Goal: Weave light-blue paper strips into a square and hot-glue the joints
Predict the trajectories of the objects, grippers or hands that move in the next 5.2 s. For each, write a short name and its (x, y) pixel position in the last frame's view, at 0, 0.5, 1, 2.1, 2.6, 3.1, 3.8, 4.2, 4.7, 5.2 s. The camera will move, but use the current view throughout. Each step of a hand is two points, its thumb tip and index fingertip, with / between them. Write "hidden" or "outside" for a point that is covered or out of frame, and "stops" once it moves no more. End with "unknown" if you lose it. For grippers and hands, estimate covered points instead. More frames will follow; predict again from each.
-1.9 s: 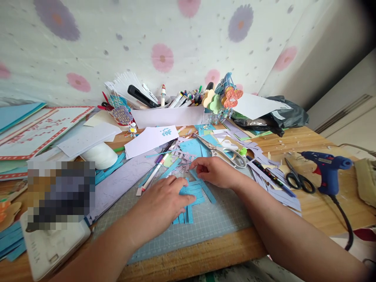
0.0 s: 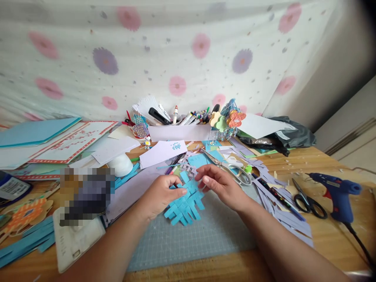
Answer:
woven light-blue paper square: (184, 201) (187, 197) (192, 200) (190, 204) (189, 194) (187, 190) (186, 186) (185, 188) stops
light-blue paper strip: (190, 184) (189, 177) (186, 180) (184, 180) (187, 176) (185, 176) (184, 175) (182, 172) (191, 164) (190, 164)
left hand: (190, 190)/(182, 192) (190, 183)/(187, 180) (191, 188)/(190, 186) (190, 190)/(187, 183) (188, 184)/(187, 183) (186, 181)/(185, 179) (183, 181)/(180, 187) (182, 177)/(180, 182) (181, 178)/(176, 187) (183, 177)/(175, 186)
right hand: (203, 178)/(198, 175) (202, 182)/(202, 181) (204, 174)/(202, 175) (202, 177)/(201, 179) (206, 176)/(204, 176) (203, 180)/(201, 179) (202, 179)/(199, 177) (199, 182)/(196, 179) (201, 178)/(198, 170) (201, 177)/(197, 172)

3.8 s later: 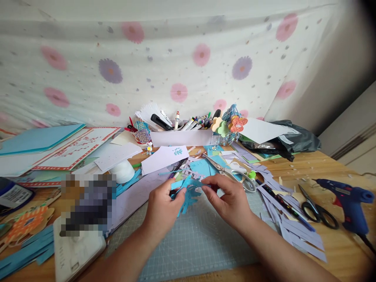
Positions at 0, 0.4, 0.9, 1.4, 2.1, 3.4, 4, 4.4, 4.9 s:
woven light-blue paper square: (188, 193) (187, 196) (188, 196) (189, 197) (192, 200) (191, 198) (193, 203) (194, 204) (195, 208)
light-blue paper strip: (186, 183) (184, 179) (193, 171) (192, 171) (190, 173) (189, 180) (190, 184) (191, 185) (192, 187)
right hand: (205, 187)/(202, 185) (202, 190)/(198, 187) (204, 185)/(201, 178) (203, 185)/(199, 179) (201, 184)/(201, 185) (205, 184)/(204, 187) (207, 185)/(205, 186) (209, 181)/(203, 180) (209, 179)/(203, 180)

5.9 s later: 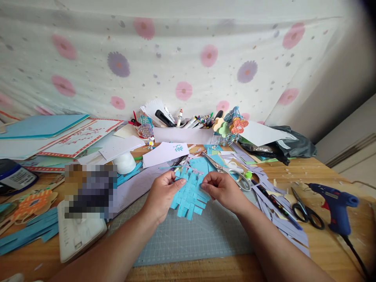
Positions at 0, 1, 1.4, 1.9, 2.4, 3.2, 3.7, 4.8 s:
woven light-blue paper square: (190, 195) (191, 188) (190, 187) (191, 188) (190, 192) (190, 214) (191, 219) (191, 218)
left hand: (187, 179)/(181, 183) (180, 172)/(179, 177) (178, 171)/(178, 169) (181, 172)/(179, 177) (184, 175)/(178, 182) (180, 232)/(184, 210) (180, 231)/(184, 212) (178, 230)/(190, 214)
right hand: (202, 185)/(205, 189) (199, 181)/(202, 182) (199, 181)/(202, 181) (202, 177)/(205, 162) (203, 175)/(205, 172) (203, 195)/(201, 198) (204, 202)/(203, 203) (201, 202)/(202, 203)

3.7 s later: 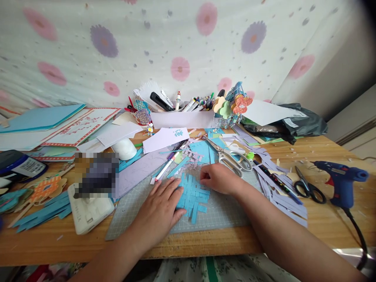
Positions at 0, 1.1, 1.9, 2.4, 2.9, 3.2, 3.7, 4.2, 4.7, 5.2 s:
right hand: (204, 182)/(203, 183) (201, 183)/(202, 184) (184, 179)/(177, 177) (184, 176)/(181, 179) (185, 177)/(179, 175) (183, 176)/(182, 179) (183, 177)/(181, 179) (191, 177)/(186, 174) (192, 177)/(188, 180) (192, 179)/(186, 177)

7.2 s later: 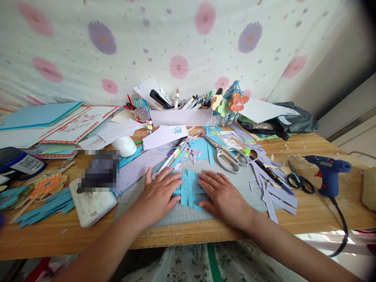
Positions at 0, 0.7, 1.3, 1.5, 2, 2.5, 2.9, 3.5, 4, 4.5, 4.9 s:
woven light-blue paper square: (189, 188) (189, 189) (191, 187) (191, 188) (190, 188) (190, 178) (189, 182) (188, 184) (189, 184) (189, 183) (192, 172)
left hand: (176, 194)/(184, 183) (176, 195)/(183, 185) (177, 195)/(184, 182) (176, 195)/(183, 180) (181, 190)/(182, 176) (186, 175)/(184, 173) (185, 175)/(182, 180) (183, 169)/(179, 176) (182, 169)/(175, 179) (182, 168)/(176, 176) (189, 177)/(184, 176)
right hand: (200, 202)/(197, 182) (198, 201)/(195, 182) (210, 193)/(205, 182) (209, 193)/(203, 181) (202, 177)/(200, 176) (201, 171)/(204, 174) (202, 171)/(204, 174) (200, 174)/(202, 176) (200, 168)/(204, 172) (198, 167)/(200, 169) (199, 166)/(205, 168)

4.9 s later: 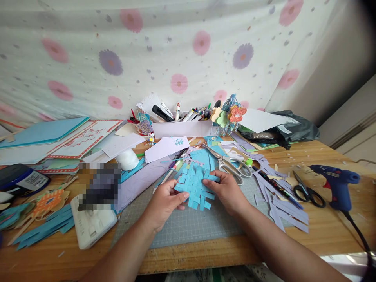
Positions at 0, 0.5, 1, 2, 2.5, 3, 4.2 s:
woven light-blue paper square: (194, 186) (196, 183) (195, 180) (185, 173) (185, 171) (186, 171) (191, 177)
left hand: (192, 192)/(187, 190) (189, 186)/(188, 192) (190, 189)/(185, 193) (188, 186)/(184, 184) (187, 185)/(183, 182) (189, 185)/(185, 182) (193, 191)/(189, 187)
right hand: (201, 180)/(208, 181) (204, 176)/(208, 179) (204, 176)/(208, 179) (196, 185)/(204, 191) (196, 185)/(203, 191) (194, 187)/(201, 195) (212, 170)/(209, 165)

